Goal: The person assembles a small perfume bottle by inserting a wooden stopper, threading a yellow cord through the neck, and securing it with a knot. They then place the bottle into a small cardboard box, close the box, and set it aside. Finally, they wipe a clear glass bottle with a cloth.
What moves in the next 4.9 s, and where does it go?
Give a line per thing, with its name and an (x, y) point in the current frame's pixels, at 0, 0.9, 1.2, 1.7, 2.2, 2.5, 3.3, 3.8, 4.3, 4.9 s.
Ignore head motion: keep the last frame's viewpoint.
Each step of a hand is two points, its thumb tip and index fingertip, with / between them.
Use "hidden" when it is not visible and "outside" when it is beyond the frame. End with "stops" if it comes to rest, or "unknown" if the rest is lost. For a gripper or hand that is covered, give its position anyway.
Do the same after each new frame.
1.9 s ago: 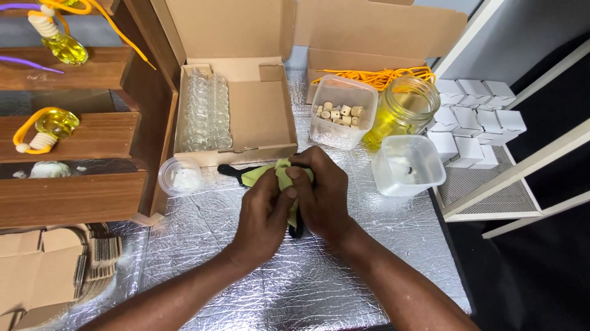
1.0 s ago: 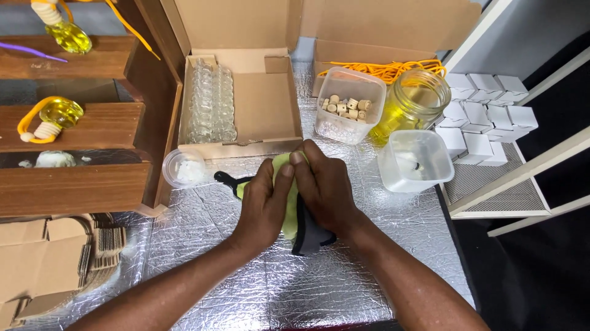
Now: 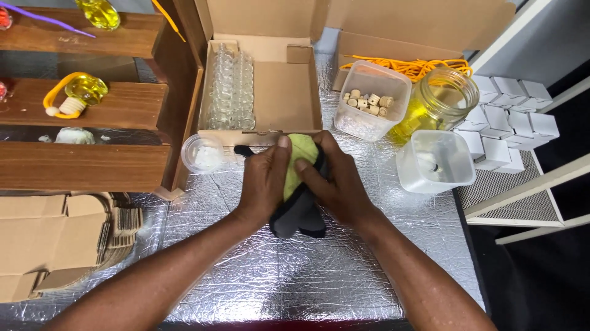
green and dark gray cloth: (297, 186) (308, 178) (305, 175) (301, 169) (299, 168) (306, 170) (311, 169) (306, 168) (299, 163) (325, 153)
left hand: (287, 140)/(297, 175) (315, 144)/(311, 169) (299, 140)/(305, 172) (303, 132)/(309, 155) (296, 132)/(302, 151) (292, 136)/(296, 163) (298, 136)/(310, 158) (298, 135)/(303, 165) (287, 137)/(294, 167) (291, 154)/(290, 163)
right hand: (296, 162)/(302, 152) (310, 147)/(303, 149) (304, 151)/(305, 152) (290, 163)/(297, 151) (292, 167)/(301, 146) (308, 147)/(302, 151) (322, 141)/(305, 153) (310, 147)/(300, 149) (306, 151)/(298, 143) (336, 135)/(349, 97)

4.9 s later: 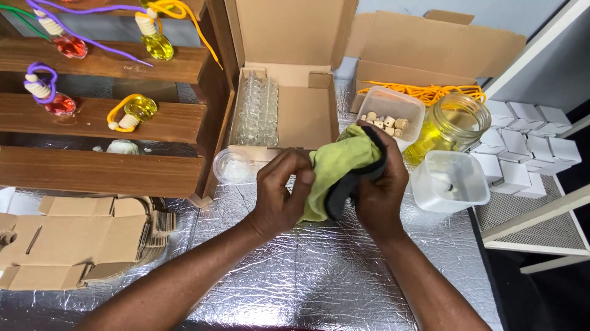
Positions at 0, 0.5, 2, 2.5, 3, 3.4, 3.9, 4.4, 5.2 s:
green and dark gray cloth: (343, 170) (319, 169) (309, 189) (324, 177) (315, 173) (321, 181) (323, 186) (316, 197) (311, 201)
small clear glass bottle: hidden hidden (319, 166) (348, 164) (348, 149) (341, 156) (337, 160) (329, 170) (320, 167)
left hand: (312, 169)/(311, 178) (301, 150)/(309, 145) (316, 173)/(303, 145) (322, 164)/(320, 146) (295, 143)/(300, 138) (317, 155)/(311, 139) (321, 163)/(322, 146) (307, 155)/(304, 173) (303, 147)/(293, 178)
right hand: (353, 154)/(366, 121) (323, 177)/(330, 136) (311, 179)/(321, 162) (330, 164)/(343, 151) (344, 158)/(352, 133) (335, 164)/(333, 139) (337, 168)/(339, 141) (325, 180)/(325, 152) (317, 178)/(318, 150)

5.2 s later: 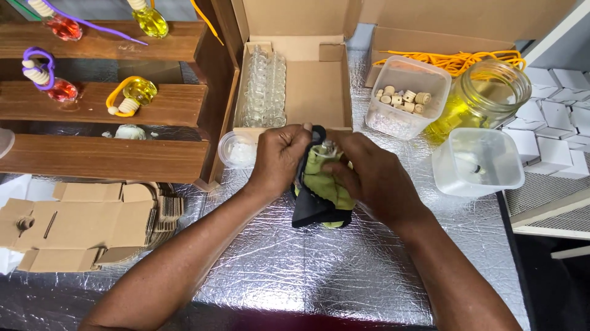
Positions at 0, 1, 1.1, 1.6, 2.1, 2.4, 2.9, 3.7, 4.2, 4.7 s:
green and dark gray cloth: (320, 184) (322, 188) (321, 184) (321, 185) (321, 186) (321, 189) (321, 189) (321, 185) (323, 187) (298, 213)
small clear glass bottle: (329, 148) (334, 150) (332, 144) (333, 142) (334, 145) (333, 153) (336, 154) (332, 142) (340, 143) (353, 136)
left hand: (310, 127)/(300, 160) (318, 127)/(311, 164) (309, 125)/(304, 161) (310, 126)/(304, 160) (312, 128)/(305, 161) (315, 132)/(307, 165) (319, 131)/(310, 165) (310, 125)/(305, 160) (317, 131)/(310, 163) (311, 160)/(292, 180)
right hand: (325, 160)/(327, 129) (336, 146)/(332, 153) (324, 159)/(333, 130) (330, 156)/(334, 130) (332, 146)/(330, 146) (339, 144)/(331, 169) (342, 145)/(331, 165) (325, 158)/(335, 121) (339, 142)/(329, 141) (368, 126)/(349, 127)

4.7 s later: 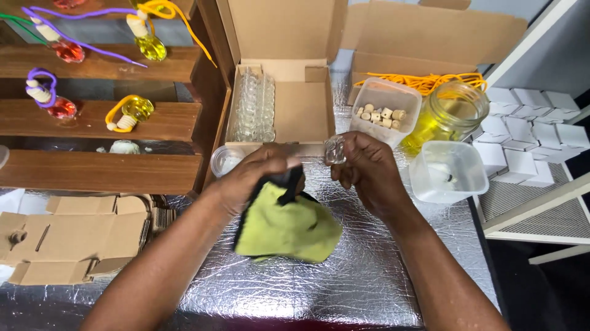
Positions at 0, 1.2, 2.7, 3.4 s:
green and dark gray cloth: (286, 221) (263, 264) stops
small clear glass bottle: (335, 150) (325, 146) (342, 167) (346, 178)
left hand: (297, 171)/(279, 189) (319, 168)/(306, 157) (350, 172)/(344, 166) (345, 187)/(349, 174)
right hand: (348, 140)/(332, 142) (330, 149)/(329, 139) (446, 214)/(432, 222) (438, 172)/(430, 165)

